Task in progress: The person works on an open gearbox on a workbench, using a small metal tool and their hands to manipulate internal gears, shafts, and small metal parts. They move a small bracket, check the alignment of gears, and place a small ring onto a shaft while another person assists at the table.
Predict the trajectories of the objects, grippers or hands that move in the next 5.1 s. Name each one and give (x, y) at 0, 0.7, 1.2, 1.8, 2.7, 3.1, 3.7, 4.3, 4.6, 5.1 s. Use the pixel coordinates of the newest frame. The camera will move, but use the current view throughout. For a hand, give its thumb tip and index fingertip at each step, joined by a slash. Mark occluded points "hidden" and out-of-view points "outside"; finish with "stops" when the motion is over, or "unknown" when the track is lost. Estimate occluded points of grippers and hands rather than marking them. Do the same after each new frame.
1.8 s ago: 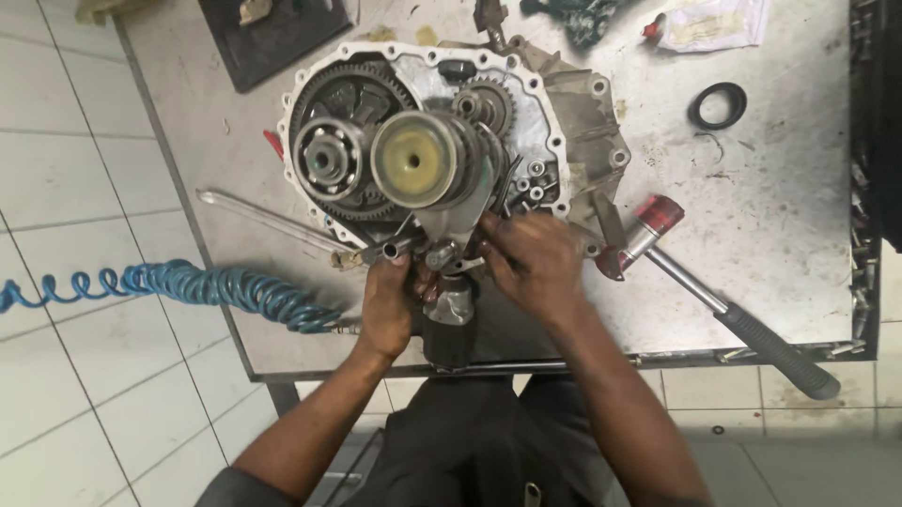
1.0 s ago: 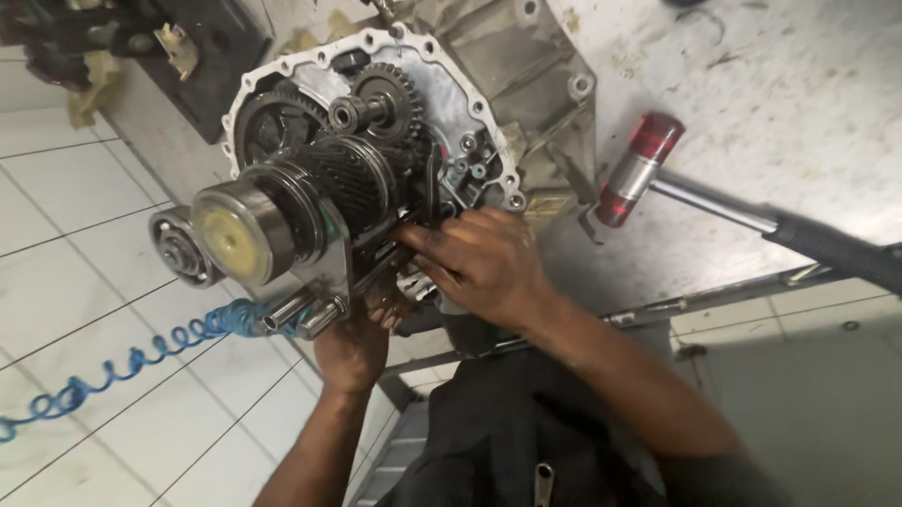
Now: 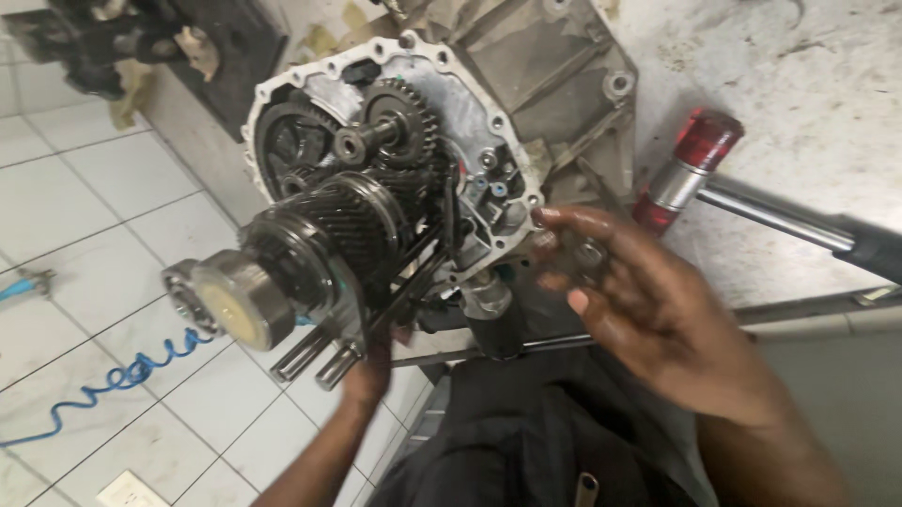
small metal shift lever bracket: (575, 258) (585, 235) (586, 191) outside (555, 138) (506, 210) (497, 219) (490, 215) (500, 228) (504, 232)
left hand: (393, 323)/(411, 314) (496, 248)/(523, 263) (527, 211)/(546, 254) (572, 269)/(581, 295) (535, 222)/(528, 158) (504, 233)/(522, 217) (500, 244)/(512, 226) (506, 258)/(498, 221) (524, 260)/(522, 232) (511, 255)/(539, 264)
right hand: (571, 308)/(551, 225) (596, 293)/(602, 189) (586, 200)/(579, 155) outside (570, 122)/(552, 66) (520, 214)/(486, 141) (501, 239)/(477, 190) (487, 233)/(459, 181) (487, 244)/(458, 199) (509, 255)/(482, 211)

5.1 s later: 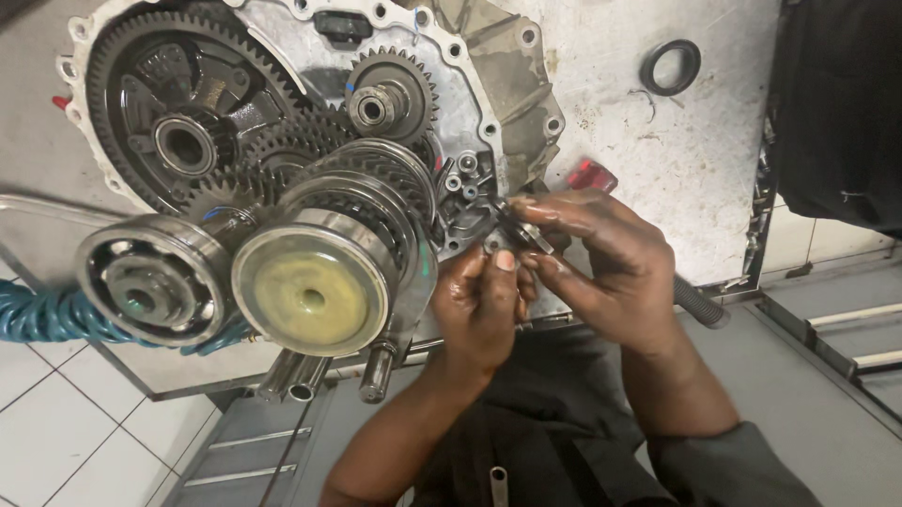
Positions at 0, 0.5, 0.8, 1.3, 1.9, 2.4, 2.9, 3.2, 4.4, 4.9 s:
small metal shift lever bracket: (519, 230) (519, 223) (523, 237) (537, 226) (513, 219) (524, 200) (475, 176) (470, 177) (462, 164) (460, 165)
left hand: (504, 255)/(524, 266) (528, 251)/(552, 277) (534, 269)/(545, 287) (518, 262)/(524, 273) (523, 256)/(542, 255) (506, 238)/(532, 260) (479, 222)/(518, 235) (479, 227)/(513, 234) (511, 268)/(517, 258) (510, 270)/(509, 269)
right hand: (531, 253)/(539, 203) (529, 250)/(546, 209) (551, 250)/(543, 196) (581, 250)/(587, 201) (536, 237)/(538, 195) (527, 225)/(561, 202) (495, 210)/(490, 156) (484, 210)/(476, 157) (469, 181)/(462, 138) (468, 184)/(465, 147)

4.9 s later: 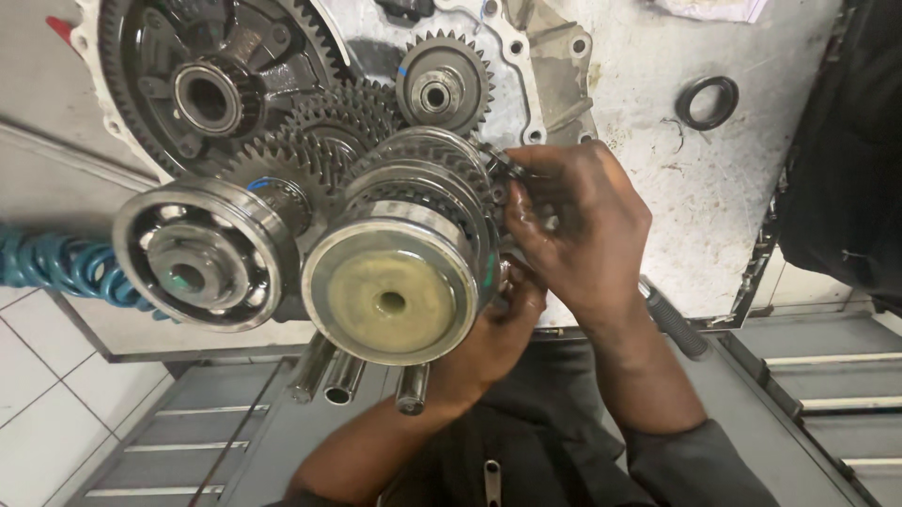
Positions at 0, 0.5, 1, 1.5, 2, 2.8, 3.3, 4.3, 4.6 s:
small metal shift lever bracket: (502, 165) (503, 174) (511, 178) (500, 180) (500, 175) (566, 128) (583, 143) (540, 175) (529, 179)
small idler gear on a short shaft: (443, 85) (443, 85) (443, 85) (443, 85) (443, 85) (443, 85) (452, 131) (464, 138) (467, 135)
left hand: (536, 282)/(534, 280) (536, 285)/(533, 277) (537, 296)/(536, 285) (556, 296)/(538, 264) (560, 300)/(490, 209) (479, 7)/outside (544, 141)/(492, 42) (558, 170)/(492, 68) (567, 183)/(499, 78)
right hand: (509, 187)/(518, 148) (503, 196)/(514, 160) (510, 199)/(518, 165) (503, 217)/(495, 155) (502, 194)/(506, 155) (578, 162)/(578, 127) (588, 160)/(584, 145) (553, 198)/(551, 190) (550, 207)/(542, 199)

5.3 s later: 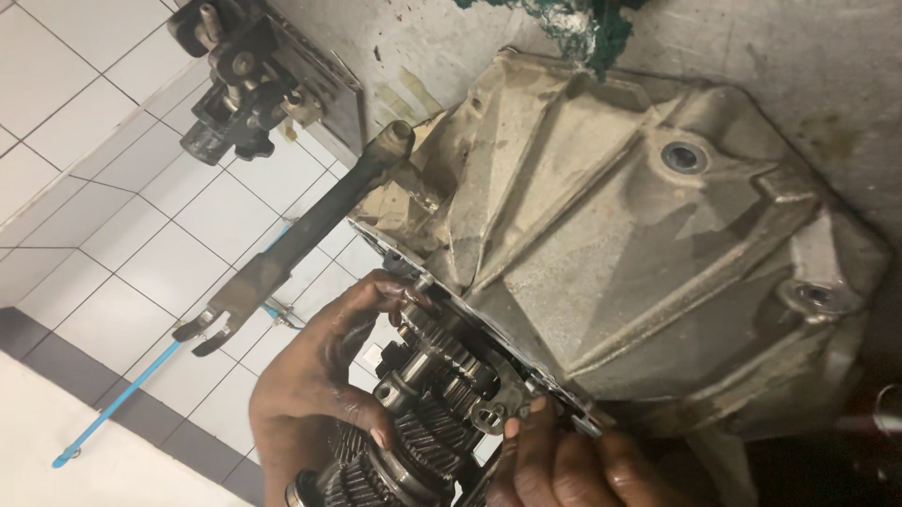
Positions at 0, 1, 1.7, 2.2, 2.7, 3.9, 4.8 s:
small metal shift lever bracket: (505, 403) (494, 416) (390, 372) (383, 371) (377, 375) hidden (443, 391)
small idler gear on a short shaft: (441, 344) (442, 344) (433, 255) (366, 276) (362, 279) (396, 261) (416, 266)
left hand: (396, 430)/(412, 289) (374, 440)/(409, 293) (340, 344)/(378, 266) (290, 372)/(345, 317) (280, 361)/(315, 298) (315, 352)/(372, 289) (330, 348)/(382, 286)
right hand: (519, 453)/(536, 436) (516, 472)/(527, 448) (397, 432)/(393, 364) (371, 391)/(361, 348) (363, 392)/(357, 352) (353, 390)/(383, 364) (459, 408)/(405, 382)

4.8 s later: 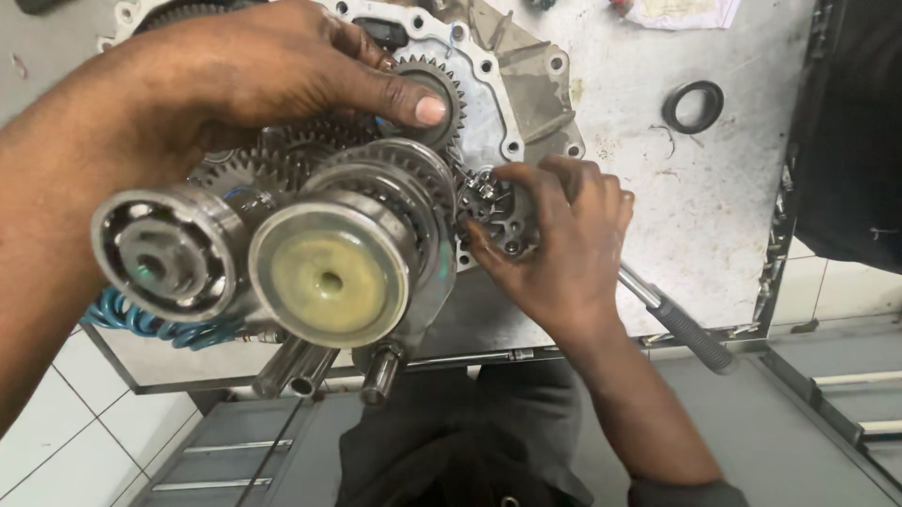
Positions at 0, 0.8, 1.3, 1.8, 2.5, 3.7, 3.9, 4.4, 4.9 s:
small metal shift lever bracket: (490, 197) (492, 194) (485, 193) (483, 193) (486, 185) (535, 164) (535, 168) (534, 171) (534, 179)
small idler gear on a short shaft: (420, 103) (422, 96) (420, 101) (422, 108) (416, 104) (487, 83) (488, 79) (482, 93) (480, 97)
left hand: (435, 123)/(389, 108) (437, 119)/(396, 110) (434, 127)/(401, 123) (436, 134)/(393, 107) (419, 128)/(364, 82) (498, 114)/(449, 75) (508, 114)/(449, 76) (494, 143)/(432, 66) (497, 155)/(435, 78)
right hand: (473, 231)/(507, 166) (482, 218)/(504, 170) (481, 220)/(501, 176) (488, 212)/(490, 170) (518, 237)/(538, 194) (549, 200)/(564, 164) (549, 200)/(562, 168) (548, 205)/(558, 169) (547, 209)/(556, 175)

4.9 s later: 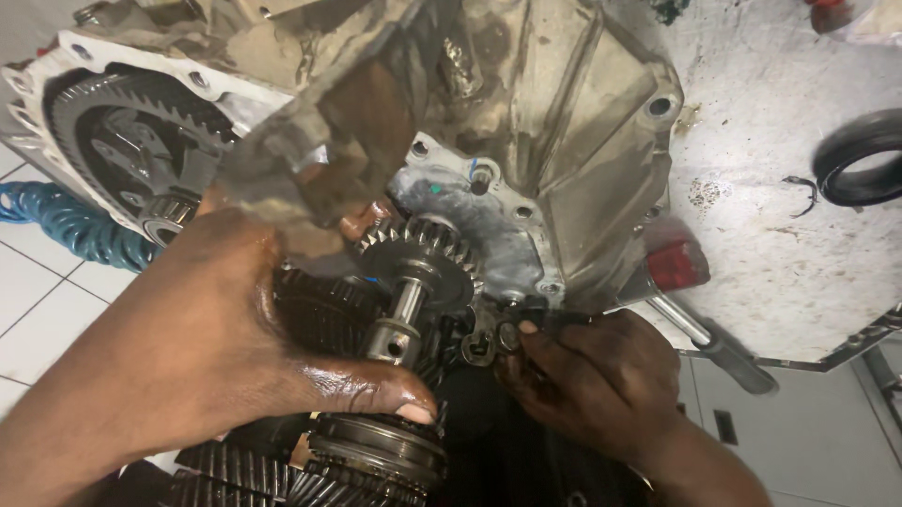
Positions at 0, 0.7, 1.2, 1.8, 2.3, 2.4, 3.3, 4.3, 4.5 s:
small metal shift lever bracket: (496, 334) (495, 337) (463, 352) (458, 327) (457, 323) stops
small idler gear on a short shaft: (420, 270) (417, 272) (385, 281) (406, 291) (402, 258) (396, 267) (343, 329) (350, 336) (348, 341)
left hand: (397, 412)/(373, 216) (398, 397)/(375, 228) (376, 371)/(358, 209) (368, 336)/(360, 236) (380, 294)/(377, 229) (376, 299)/(375, 238) (343, 370)/(360, 305) (336, 388)/(356, 291) (339, 387)/(352, 304)
right hand: (512, 350)/(525, 335) (521, 334)/(546, 318) (484, 342)/(514, 350) (458, 347)/(472, 327) (454, 339)/(461, 330) (454, 334)/(458, 331) (471, 322)/(466, 331) (463, 333)/(463, 336) (461, 326)/(460, 329)

